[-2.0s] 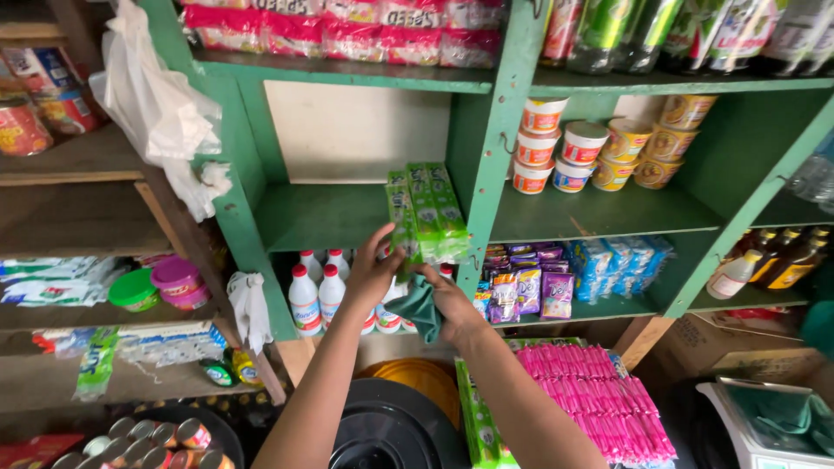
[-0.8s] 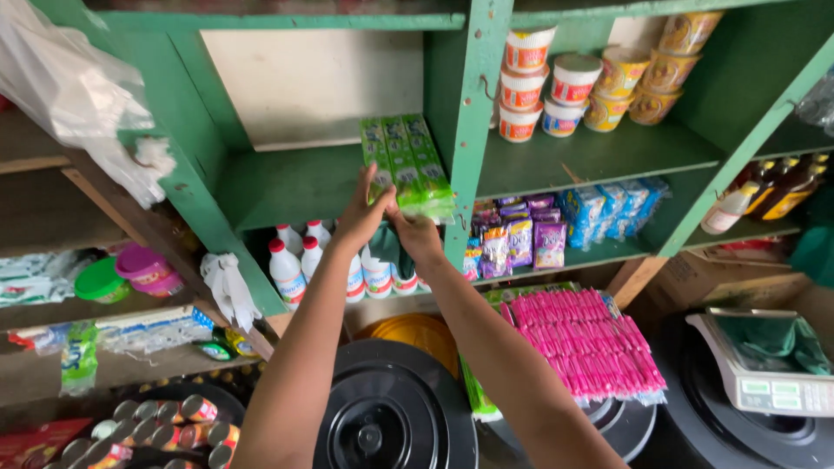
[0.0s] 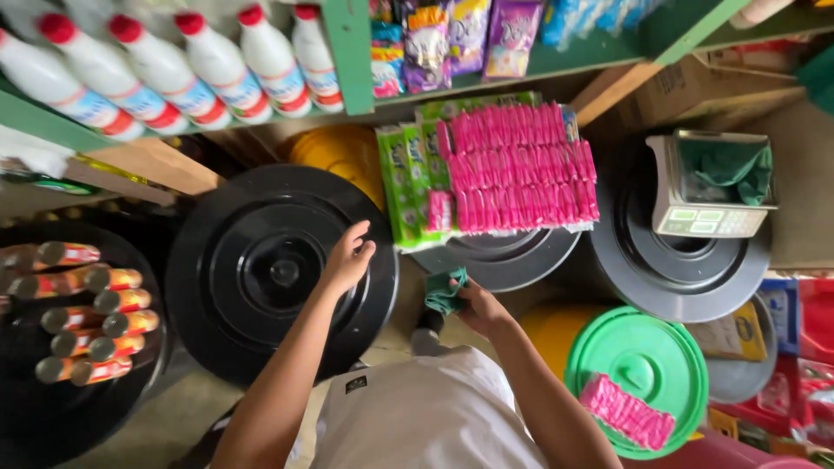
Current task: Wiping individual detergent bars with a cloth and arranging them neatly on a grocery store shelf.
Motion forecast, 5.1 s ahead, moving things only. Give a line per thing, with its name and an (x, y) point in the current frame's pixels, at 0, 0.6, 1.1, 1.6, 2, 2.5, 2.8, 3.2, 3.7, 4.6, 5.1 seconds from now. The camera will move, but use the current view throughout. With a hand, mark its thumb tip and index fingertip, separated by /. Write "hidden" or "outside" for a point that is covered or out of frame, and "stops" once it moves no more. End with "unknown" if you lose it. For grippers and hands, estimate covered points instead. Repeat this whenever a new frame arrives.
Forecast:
dark green cloth: (444, 292) (495, 301) (447, 239) (495, 261) (510, 274) (440, 270) (427, 261) (370, 276) (288, 304) (270, 329) (288, 261)
long green Surf detergent bar: (395, 186) (395, 186) (397, 189) (421, 206) (402, 225) (409, 230) (405, 253) (342, 257) (250, 283) (248, 333) (228, 329)
small pink detergent bar: (440, 211) (440, 211) (439, 216) (469, 251) (488, 262) stops
left hand: (373, 242)/(364, 220) (427, 219)/(407, 207) (421, 226)/(411, 214) (412, 238)/(407, 226) (398, 269)/(387, 246) (403, 273)/(393, 240) (401, 290)/(388, 253) (328, 289)/(323, 248) (230, 309)/(218, 270) (186, 309)/(230, 263) (169, 304)/(201, 264)
right hand: (456, 282)/(447, 274) (493, 265)/(485, 272) (435, 241)/(457, 205) (483, 257)/(485, 248) (501, 274)/(503, 261) (437, 235)/(422, 244) (420, 224)/(409, 233) (360, 233)/(351, 244) (276, 261)/(263, 273) (237, 297)/(243, 302) (265, 248)/(281, 236)

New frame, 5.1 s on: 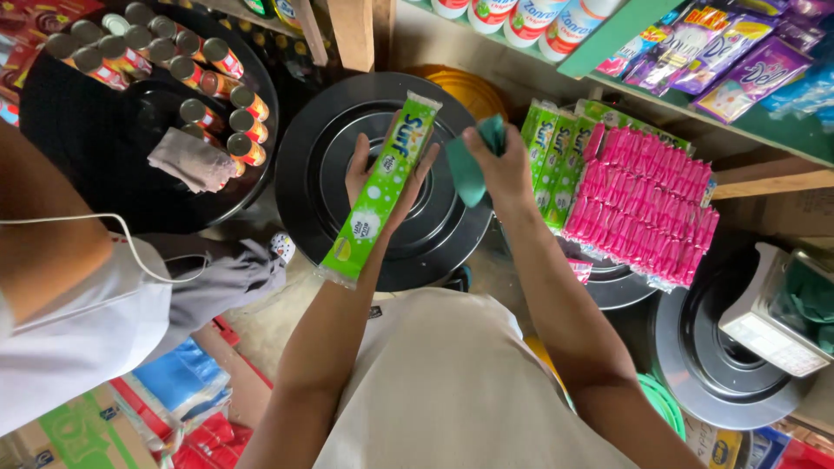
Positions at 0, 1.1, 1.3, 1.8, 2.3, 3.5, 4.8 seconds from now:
dark green cloth: (472, 159) (401, 185) (403, 178) (433, 167) (471, 138) (448, 279) (407, 198)
long green Surf detergent bar: (380, 190) (411, 189) (417, 189) (416, 204) (411, 218) (451, 183) (434, 183)
left hand: (358, 136)/(404, 116) (399, 137)/(449, 113) (401, 134)/(455, 112) (407, 147)/(449, 135) (410, 152)/(459, 133) (442, 133)/(477, 114) (423, 120)/(473, 101)
right hand: (467, 135)/(475, 133) (400, 196)/(400, 178) (396, 190)/(399, 163) (422, 176)/(425, 151) (457, 146)/(465, 131) (436, 225)/(412, 240) (383, 218)/(387, 207)

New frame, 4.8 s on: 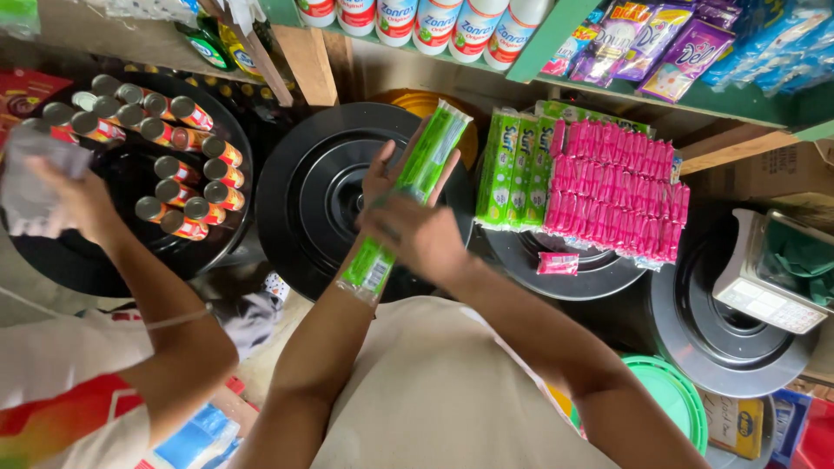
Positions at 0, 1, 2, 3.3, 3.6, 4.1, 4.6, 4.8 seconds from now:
dark green cloth: (382, 216) (423, 169) (400, 253) (508, 161) (486, 182) (505, 273) (573, 162) (603, 83)
long green Surf detergent bar: (407, 198) (398, 216) (374, 206) (443, 126) (449, 130) (433, 138) outside outside
left hand: (387, 140)/(431, 116) (384, 149)/(432, 137) (364, 150)/(395, 129) (384, 142)/(409, 149) (397, 154)/(410, 148) (407, 113)/(401, 79) outside outside
right hand: (361, 239)/(364, 228) (403, 159)/(412, 155) (380, 275)/(396, 240) (496, 99)/(499, 112) (498, 120)/(492, 112) (497, 230)/(497, 238) (625, 103)/(603, 113) (682, 5)/(648, 13)

